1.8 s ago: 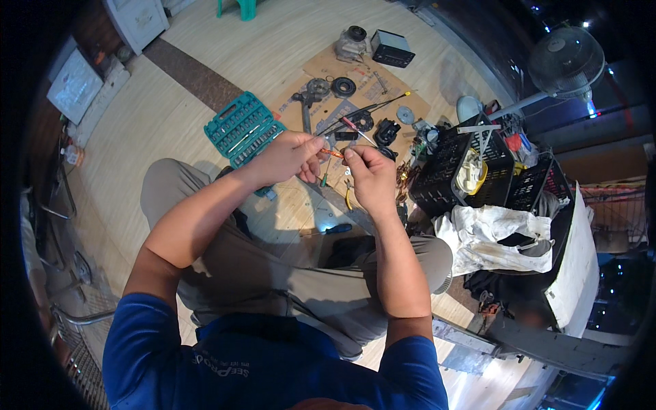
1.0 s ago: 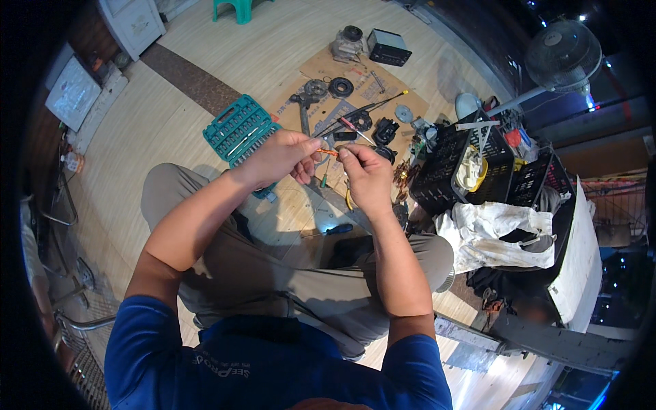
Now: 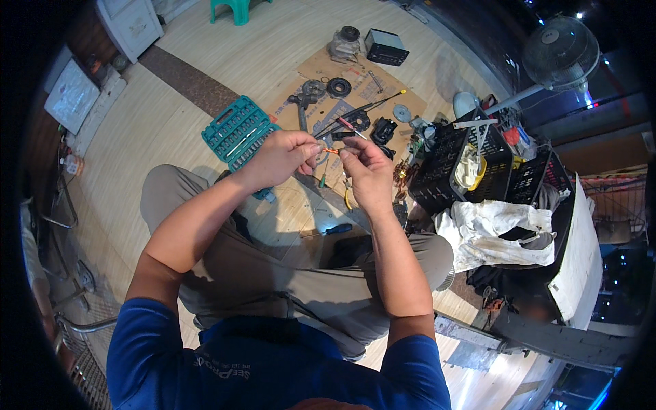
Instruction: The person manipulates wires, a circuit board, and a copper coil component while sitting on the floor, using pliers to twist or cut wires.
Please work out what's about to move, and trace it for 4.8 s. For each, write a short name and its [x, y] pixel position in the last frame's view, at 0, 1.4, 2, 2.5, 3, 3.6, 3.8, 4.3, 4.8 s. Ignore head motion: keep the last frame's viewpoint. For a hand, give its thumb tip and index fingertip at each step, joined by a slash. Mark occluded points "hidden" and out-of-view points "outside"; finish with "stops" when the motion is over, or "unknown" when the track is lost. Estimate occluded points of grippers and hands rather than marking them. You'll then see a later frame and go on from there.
twisted copper wire bundle: [331, 151] [106, 37] hidden hidden hidden [305, 144] [325, 135] [356, 110] [338, 119]
left hand: [318, 146]/[318, 155] [102, 62]/[116, 58] [59, 84]/[70, 77] unknown
right hand: [343, 153]/[343, 141] [359, 126]/[348, 124] [356, 123]/[345, 122] [357, 127]/[349, 122] [354, 128]/[346, 124] [323, 150]/[320, 142] [333, 144]/[324, 151] [359, 128]/[346, 124] [342, 136]/[335, 139]

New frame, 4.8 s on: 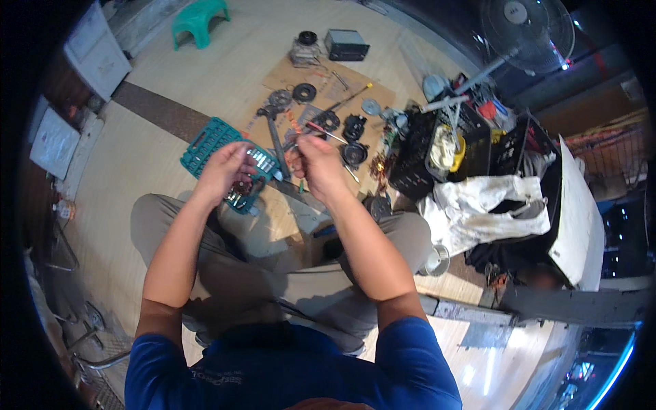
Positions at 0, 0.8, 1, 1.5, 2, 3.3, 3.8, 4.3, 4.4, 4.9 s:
twisted copper wire bundle: [294, 125] [263, 160] [263, 160] [366, 130] hidden hidden hidden hidden hidden hidden
round copper coil motor armature: [242, 187] [242, 187] [242, 187] [242, 187] [242, 187] [247, 184] [226, 141] [217, 134] [222, 146] [255, 161]
left hand: [244, 147]/[254, 148] [255, 154]/[259, 154] [253, 152]/[256, 150] [234, 140]/[238, 132] [239, 153]/[241, 144] [244, 196]/[247, 174] [229, 161]/[227, 134] [209, 119]/[227, 120] [215, 124]/[234, 135] [260, 129]/[266, 159]
right hand: [301, 141]/[295, 144] [274, 169]/[269, 171] [276, 170]/[272, 173] [367, 137]/[365, 144] [386, 180]/[384, 180] [261, 199]/[263, 206] [282, 176]/[280, 177] [304, 191]/[304, 184] [304, 199]/[303, 178] [271, 185]/[268, 172]

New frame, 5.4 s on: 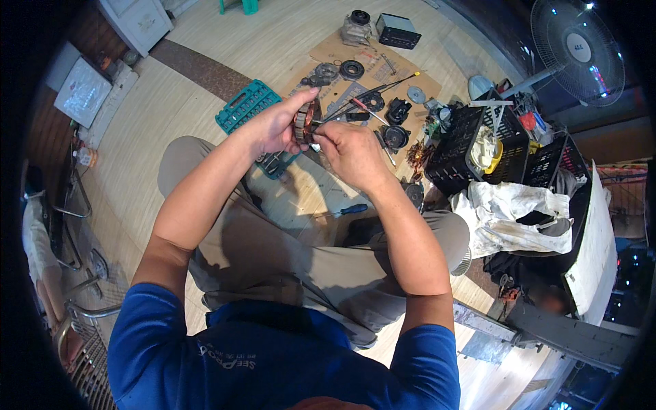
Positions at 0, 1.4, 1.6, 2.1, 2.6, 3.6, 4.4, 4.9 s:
round copper coil motor armature: [306, 122] [311, 105] [311, 107] [301, 95] [286, 89] [233, 66] [260, 78] [254, 75]
thin copper wire strand: hidden hidden [326, 131] [312, 137] [336, 127] [351, 135] [358, 232] [301, 300]
left hand: [315, 89]/[311, 120] [308, 89]/[330, 87] [312, 95]/[326, 90] [309, 83]/[297, 79] [279, 72]/[288, 74] [221, 56]/[238, 60] [250, 60]/[266, 65] [246, 55]/[255, 59]
right hand: [321, 140]/[320, 133] [329, 133]/[324, 122] [333, 136]/[332, 133] [324, 145]/[322, 138] [344, 135]/[343, 131] [381, 147]/[382, 143] [467, 355]/[470, 355] outside

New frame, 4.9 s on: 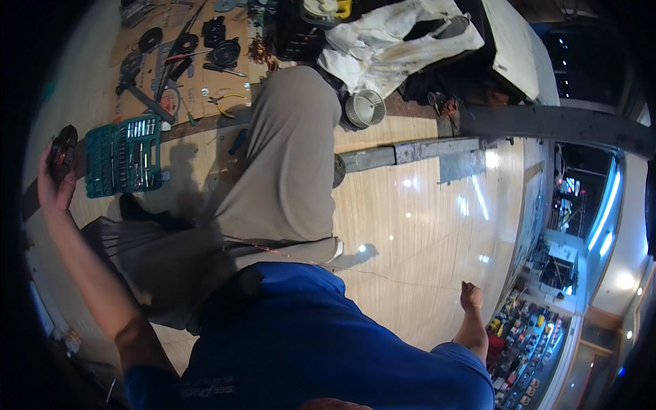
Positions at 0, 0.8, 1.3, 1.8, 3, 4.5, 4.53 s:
round copper coil motor armature: [64, 152] [103, 134] [105, 144] [93, 125] [65, 138] [81, 137] [79, 137]
thin copper wire strand: [272, 249] [213, 208] [128, 130] [136, 156] hidden [138, 126] [136, 138]
left hand: [51, 146]/[59, 137] [88, 122]/[100, 104] [98, 138]/[100, 117] [80, 119]/[86, 115] [62, 135]/[52, 140] [79, 128]/[75, 127] [74, 130]/[73, 128]
right hand: [463, 282]/[465, 289] [315, 122]/[312, 105] [132, 141]/[135, 149] [146, 156]/[143, 152] [171, 148]/[169, 112] [160, 126]/[155, 123] [162, 132]/[157, 130]

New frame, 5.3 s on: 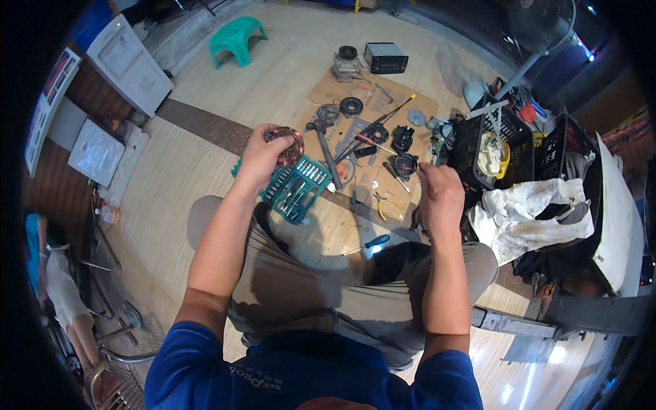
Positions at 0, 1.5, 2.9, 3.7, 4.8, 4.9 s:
round copper coil motor armature: [285, 147] [304, 152] [309, 148] [314, 158] stops
thin copper wire strand: [410, 166] hidden [335, 195] [339, 183] [331, 196] [349, 189]
left hand: [292, 140]/[287, 131] [297, 141]/[308, 129] [310, 137]/[308, 134] [309, 147]/[322, 141] [305, 142]/[313, 140] [305, 144]/[317, 142]
right hand: [421, 174]/[423, 169] [412, 223]/[411, 198] [342, 200]/[342, 201] [346, 200]/[342, 177] [336, 204]/[336, 203] [351, 192]/[351, 191]

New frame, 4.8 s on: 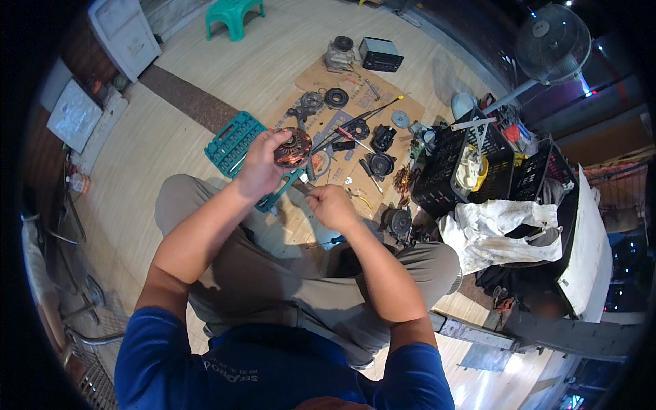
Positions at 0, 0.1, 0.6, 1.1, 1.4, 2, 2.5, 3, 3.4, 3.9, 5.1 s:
round copper coil motor armature: [291, 148] [291, 148] [287, 152] [253, 114] [256, 111] [286, 134] [292, 160] [268, 126] [255, 120] [293, 154] [275, 134]
thin copper wire strand: [305, 190] [325, 184] [368, 154] [327, 196] [315, 188] [291, 173] [339, 151] [314, 187] [330, 174] [306, 178] [302, 191]
left hand: [287, 131]/[296, 131] [287, 133]/[300, 133] [295, 143]/[295, 136] [246, 101]/[254, 102] [251, 103]/[249, 95] [278, 125]/[282, 117] [288, 145]/[300, 136] [269, 117]/[264, 114] [242, 105]/[259, 105] [288, 139]/[303, 133] [271, 121]/[275, 121]
right hand: [310, 199]/[309, 197] [326, 188]/[326, 186] [384, 161]/[386, 155] [337, 206]/[342, 204] [325, 216]/[328, 191] [297, 177]/[292, 181] [349, 161]/[349, 153] [329, 203]/[329, 202] [333, 195]/[338, 187] [307, 191]/[303, 178] [311, 202]/[314, 198]

